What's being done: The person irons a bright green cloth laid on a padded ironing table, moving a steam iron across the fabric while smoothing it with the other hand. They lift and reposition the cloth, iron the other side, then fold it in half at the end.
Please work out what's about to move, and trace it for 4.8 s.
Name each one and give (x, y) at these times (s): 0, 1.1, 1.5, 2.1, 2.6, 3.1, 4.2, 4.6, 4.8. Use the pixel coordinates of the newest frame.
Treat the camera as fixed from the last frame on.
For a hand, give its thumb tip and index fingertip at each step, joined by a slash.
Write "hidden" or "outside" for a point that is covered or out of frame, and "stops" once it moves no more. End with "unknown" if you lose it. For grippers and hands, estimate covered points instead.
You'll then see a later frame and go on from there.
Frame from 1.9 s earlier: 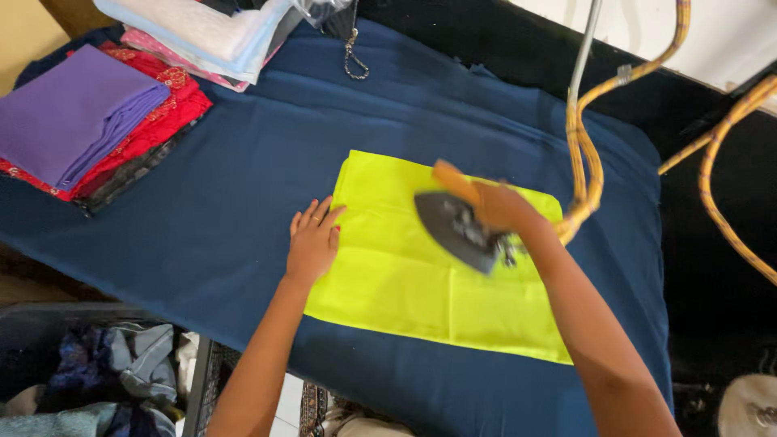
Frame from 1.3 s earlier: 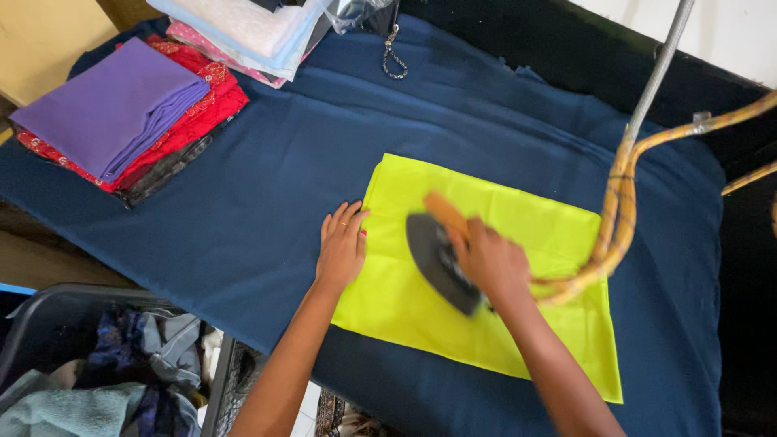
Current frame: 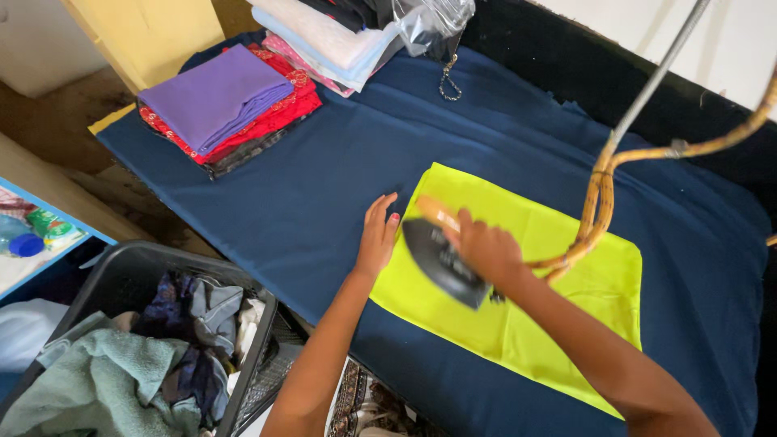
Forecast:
steam iron with wooden handle: (448, 255) (543, 348) (593, 242) (590, 407) (629, 294) (601, 318) (526, 271) (503, 344) (495, 261)
left hand: (397, 212)/(396, 191) (396, 239)/(419, 226) (405, 234)/(420, 223) (395, 241)/(407, 225) (394, 240)/(405, 224) (393, 238)/(405, 224) (392, 226)/(396, 215) (388, 225)/(390, 209) (388, 223)/(391, 209)
right hand: (445, 232)/(464, 217) (556, 337)/(573, 320) (599, 213)/(625, 209) (619, 404)/(607, 367) (662, 278)/(673, 268) (632, 308)/(626, 292) (546, 257)/(544, 236) (533, 330)/(533, 321) (522, 239)/(524, 234)

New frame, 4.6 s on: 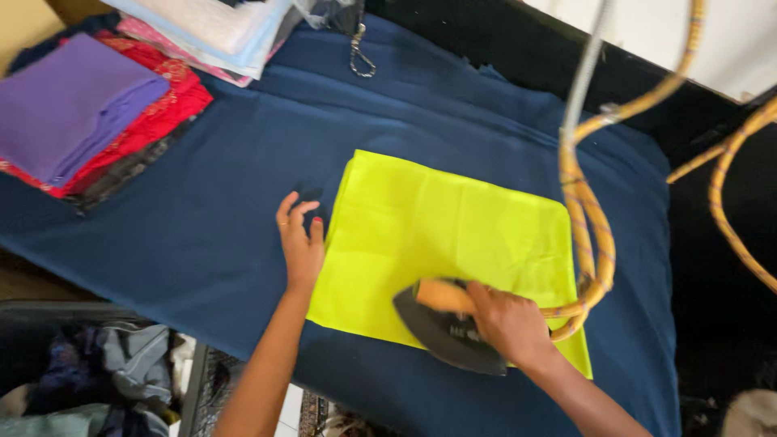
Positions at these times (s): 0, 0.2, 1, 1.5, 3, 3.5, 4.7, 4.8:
steam iron with wooden handle: (452, 323) (432, 242) (401, 297) (378, 194) (527, 267) (569, 311) (619, 213) (619, 213)
left hand: (317, 221)/(315, 205) (316, 220)/(316, 204) (314, 222)/(320, 210) (307, 212)/(313, 198) (337, 225)/(347, 210) (330, 231)/(339, 216) (379, 153)/(374, 145) (373, 144)/(369, 132)
right hand: (477, 303)/(476, 294) (456, 214)/(457, 208) (424, 269)/(416, 251) (395, 157)/(397, 149) (540, 237)/(534, 220) (584, 291)/(583, 281) (565, 207)/(565, 203) (578, 195)/(580, 189)

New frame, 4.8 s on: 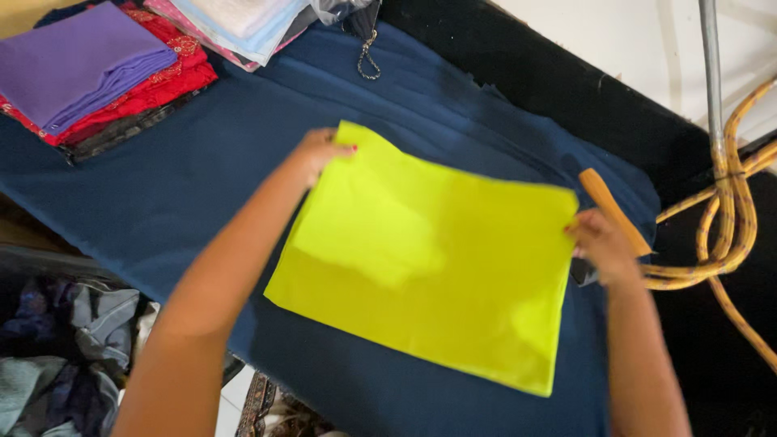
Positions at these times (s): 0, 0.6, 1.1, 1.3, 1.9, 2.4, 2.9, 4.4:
bright green folded cloth: (427, 257) (445, 173) (405, 233) (402, 231) (400, 241) stops
steam iron with wooden handle: (597, 231) (597, 231) (597, 231) (597, 231) (597, 231) (597, 231) (597, 231) (573, 251)
left hand: (364, 144)/(364, 132) (295, 155)/(301, 139) (272, 275)/(291, 263) (269, 277)/(281, 270) (263, 289)/(269, 280) (257, 286)/(263, 284) (272, 288)/(268, 283) (411, 275)/(402, 227)
right hand: (566, 224)/(568, 218) (600, 250)/(587, 246) (520, 348)/(512, 330) (516, 336)/(514, 325) (518, 350)/(520, 343) (529, 352)/(530, 346) (515, 355)/(518, 339) (596, 248)/(604, 256)

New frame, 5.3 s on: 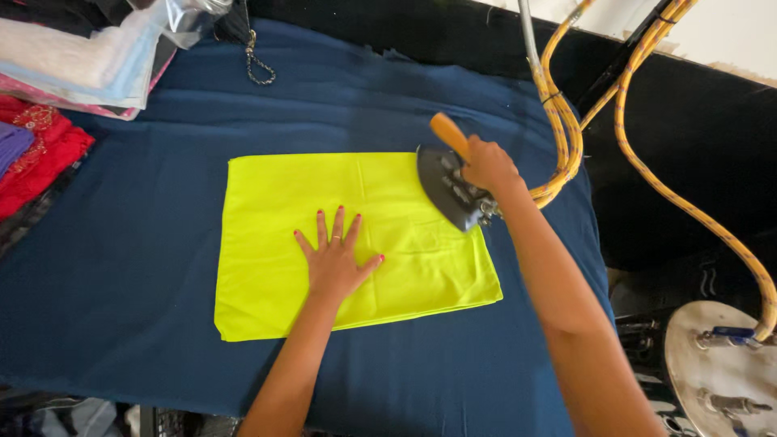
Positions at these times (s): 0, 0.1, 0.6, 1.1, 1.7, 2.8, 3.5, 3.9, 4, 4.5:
steam iron with wooden handle: (454, 180) (453, 203) (463, 292) (461, 182) (465, 292) (418, 296) (379, 178) (360, 286) (355, 281) (325, 167)
left hand: (380, 259)/(356, 217) (379, 260)/(355, 218) (378, 263)/(354, 221) (378, 258)/(354, 216) (375, 252)/(353, 214) (243, 259)/(229, 234) (235, 250)/(223, 260) (237, 252)/(226, 262) (238, 252)/(226, 261) (239, 246)/(228, 256)
right hand: (464, 166)/(469, 148) (467, 191)/(464, 172) (487, 275)/(483, 258) (478, 160)/(482, 145) (475, 292)/(474, 265) (427, 297)/(436, 271) (366, 159)/(381, 147) (369, 282)/(375, 258) (360, 268)/(374, 246) (326, 141)/(335, 120)

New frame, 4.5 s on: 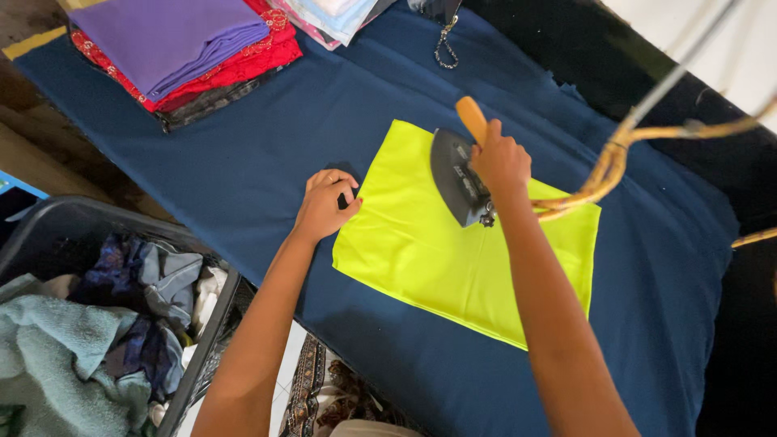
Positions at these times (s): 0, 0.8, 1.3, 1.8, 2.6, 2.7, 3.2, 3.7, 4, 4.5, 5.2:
steam iron with wooden handle: (465, 169) (427, 224) (418, 161) (398, 287) (508, 183) (505, 183) (465, 261) (428, 156) (423, 153) (431, 288) (534, 203)
left hand: (360, 200)/(348, 204) (360, 202)/(350, 204) (350, 175)/(348, 171) (374, 157)/(354, 146) (400, 204)/(383, 166) (400, 202)/(383, 164) (392, 197)/(378, 162) (377, 190)/(372, 160) (359, 170)/(360, 142) (375, 186)/(381, 155) (386, 197)/(378, 165)
right hand: (475, 146)/(493, 131) (450, 202)/(453, 189) (428, 139)/(430, 117) (422, 274)/(407, 250) (535, 169)/(545, 155) (531, 166)/(537, 150) (491, 246)/(489, 226) (444, 130)/(450, 114) (434, 134)/(431, 109) (455, 282)/(434, 252) (560, 183)/(569, 174)

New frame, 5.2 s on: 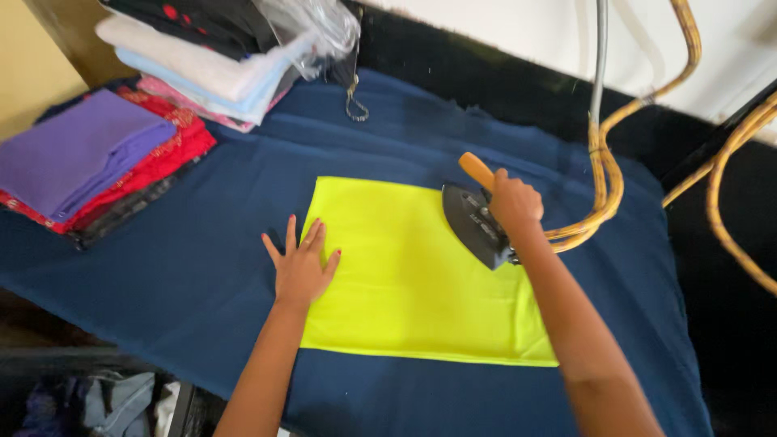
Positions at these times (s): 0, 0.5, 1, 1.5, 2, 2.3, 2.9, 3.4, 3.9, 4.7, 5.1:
steam iron with wooden handle: (478, 217) (478, 250) (524, 336) (535, 226) (532, 311) (531, 323) (515, 230) (524, 354) (527, 232) (533, 359) (513, 245)
left hand: (335, 252)/(319, 223) (348, 235)/(337, 218) (410, 269)/(395, 231) (409, 270)/(395, 232) (411, 265)/(397, 228) (409, 268)/(395, 231) (406, 271)/(392, 235) (408, 277)/(394, 240) (403, 273)/(391, 239) (401, 276)/(389, 244) (400, 279)/(397, 245)
right hand: (494, 192)/(498, 182) (492, 228)/(483, 212) (554, 312)/(551, 289) (549, 208)/(562, 191) (552, 298)/(550, 277) (543, 301)/(548, 288) (504, 212)/(528, 199) (542, 347)/(530, 317) (546, 208)/(551, 203) (554, 351)/(547, 330) (536, 223)/(541, 220)

